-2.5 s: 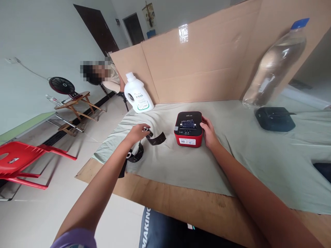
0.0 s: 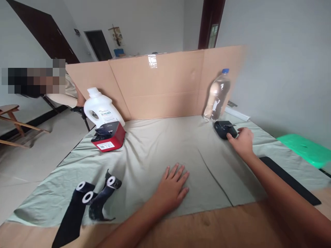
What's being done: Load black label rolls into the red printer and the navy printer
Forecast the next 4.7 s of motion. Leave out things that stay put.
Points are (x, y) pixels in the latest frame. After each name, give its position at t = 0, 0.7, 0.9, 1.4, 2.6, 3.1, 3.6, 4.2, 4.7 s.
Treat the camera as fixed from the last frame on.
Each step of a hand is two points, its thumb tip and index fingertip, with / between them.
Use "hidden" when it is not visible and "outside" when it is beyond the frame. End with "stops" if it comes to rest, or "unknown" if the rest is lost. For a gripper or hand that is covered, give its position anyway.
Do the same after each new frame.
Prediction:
small navy printer: (226, 130) (181, 137) (169, 145) stops
left hand: (187, 189)/(189, 174) (191, 199)/(190, 179) (191, 200)/(191, 180) (161, 159)/(163, 164) (163, 145)/(161, 146) (162, 140)/(162, 139) (159, 132)/(162, 131) (169, 139)/(171, 138) (171, 142)/(174, 138)
right hand: (225, 134)/(233, 130) (179, 146)/(190, 138) (164, 153)/(176, 146) (167, 161)/(177, 147) (169, 160)/(177, 148) stops

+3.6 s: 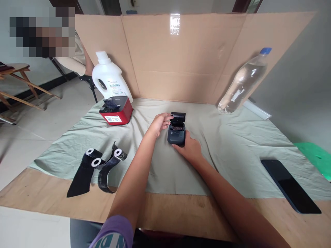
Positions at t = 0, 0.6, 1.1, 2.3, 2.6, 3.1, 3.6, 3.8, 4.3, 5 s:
black label roll with white core: (119, 154) (119, 154) (119, 154) (119, 154) (120, 155) (135, 149) (177, 135) (175, 133) (175, 128) (175, 132)
left hand: (169, 115)/(171, 114) (178, 124)/(180, 123) (179, 127)/(184, 123) (107, 147)/(109, 143) (112, 152)/(113, 148) (135, 154)/(135, 141) (176, 148)/(169, 137) (175, 147)/(169, 140) (179, 149)/(177, 143) (179, 151)/(179, 149)
right hand: (174, 144)/(183, 134) (175, 144)/(184, 133) (175, 144)/(184, 134) (174, 145)/(182, 134) (174, 145)/(182, 134) (167, 141)/(171, 133) (178, 136)/(169, 126) (176, 130)/(171, 122) (178, 124)/(172, 122) (180, 118)/(177, 113)

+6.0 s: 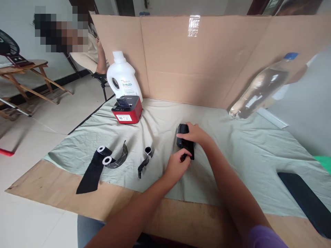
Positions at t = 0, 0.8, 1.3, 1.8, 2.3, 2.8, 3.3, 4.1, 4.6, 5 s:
red printer with black lid: (128, 110) (128, 110) (128, 110) (127, 110) (191, 124) (189, 133) stops
small navy printer: (185, 136) (253, 132) (256, 135) stops
left hand: (188, 159)/(191, 158) (193, 167)/(199, 165) (112, 120)/(116, 121) (119, 111)/(120, 109) (180, 129)/(179, 118) (182, 139)/(179, 127) (183, 143)/(177, 128) (182, 143)/(176, 132) (176, 138)/(177, 136) (175, 137)/(176, 137)
right hand: (179, 135)/(186, 125) (245, 131)/(257, 125) (168, 121)/(169, 110) (127, 118)/(140, 99) (189, 138)/(206, 117) (190, 145)/(204, 129) (190, 147)/(203, 130) (188, 148)/(204, 130) (189, 147)/(201, 131) (189, 147)/(201, 132)

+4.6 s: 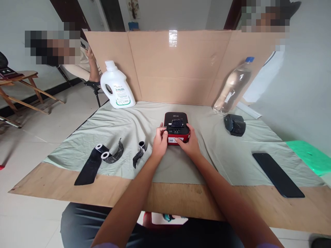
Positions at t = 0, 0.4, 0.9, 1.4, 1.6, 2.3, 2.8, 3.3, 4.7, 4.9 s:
thin black label roll: (142, 146) (142, 146) (142, 146) (142, 146) (142, 146) (142, 146) (142, 146) (142, 146) (136, 140) (142, 129)
black label roll with white core: hidden hidden hidden hidden hidden hidden (173, 114) (121, 137) (129, 141) (129, 141)
left hand: (165, 131)/(167, 130) (165, 130)/(166, 131) (165, 131)/(168, 128) (165, 131)/(167, 128) (166, 131)/(167, 129) (165, 131)/(166, 124) (165, 130)/(165, 123) (166, 129)/(165, 122) unknown
right hand: (177, 138)/(186, 124) (177, 138)/(186, 124) (176, 136)/(185, 124) (175, 137)/(185, 125) (175, 137)/(184, 126) (176, 125)/(175, 127) (172, 120)/(171, 118) (124, 141)/(122, 137) (135, 139)/(137, 140) (139, 127)/(143, 127)

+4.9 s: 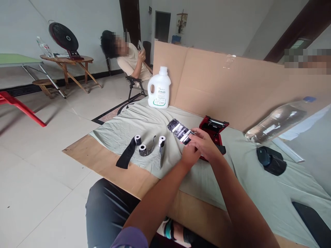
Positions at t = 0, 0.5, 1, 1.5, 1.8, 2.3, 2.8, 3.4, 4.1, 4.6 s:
red printer with black lid: (212, 138) (212, 144) (213, 144) (213, 144) (214, 143) (213, 143) (211, 145) stops
thin black label roll: (186, 136) (215, 136) (207, 138) (207, 139) hidden hidden hidden hidden hidden hidden
left hand: (200, 148)/(200, 149) (202, 144)/(201, 137) (207, 150)/(209, 144) (208, 151)/(210, 147) (207, 150)/(211, 146) (210, 151)/(211, 146) (211, 151)/(215, 144) (204, 145)/(206, 135) (203, 145)/(206, 137) (203, 145)/(206, 139)
right hand: (188, 134)/(188, 134) (218, 132)/(215, 133) (211, 136)/(206, 135) (210, 136)/(206, 135) (214, 136)/(210, 135) (224, 132)/(223, 137) (227, 130)/(226, 126) (222, 142)/(215, 135) unknown

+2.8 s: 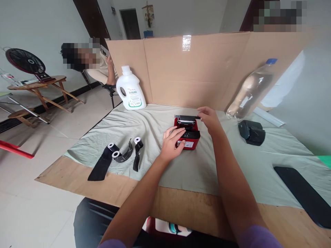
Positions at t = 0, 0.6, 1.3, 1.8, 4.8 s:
red printer with black lid: (187, 133) (186, 133) (186, 133) (186, 133) (130, 112)
left hand: (183, 140)/(186, 131) (177, 135)/(177, 125) (177, 135)/(178, 127) (177, 136)/(178, 129) (121, 110)/(124, 106)
right hand: (197, 114)/(197, 110) (195, 127)/(190, 122) unknown

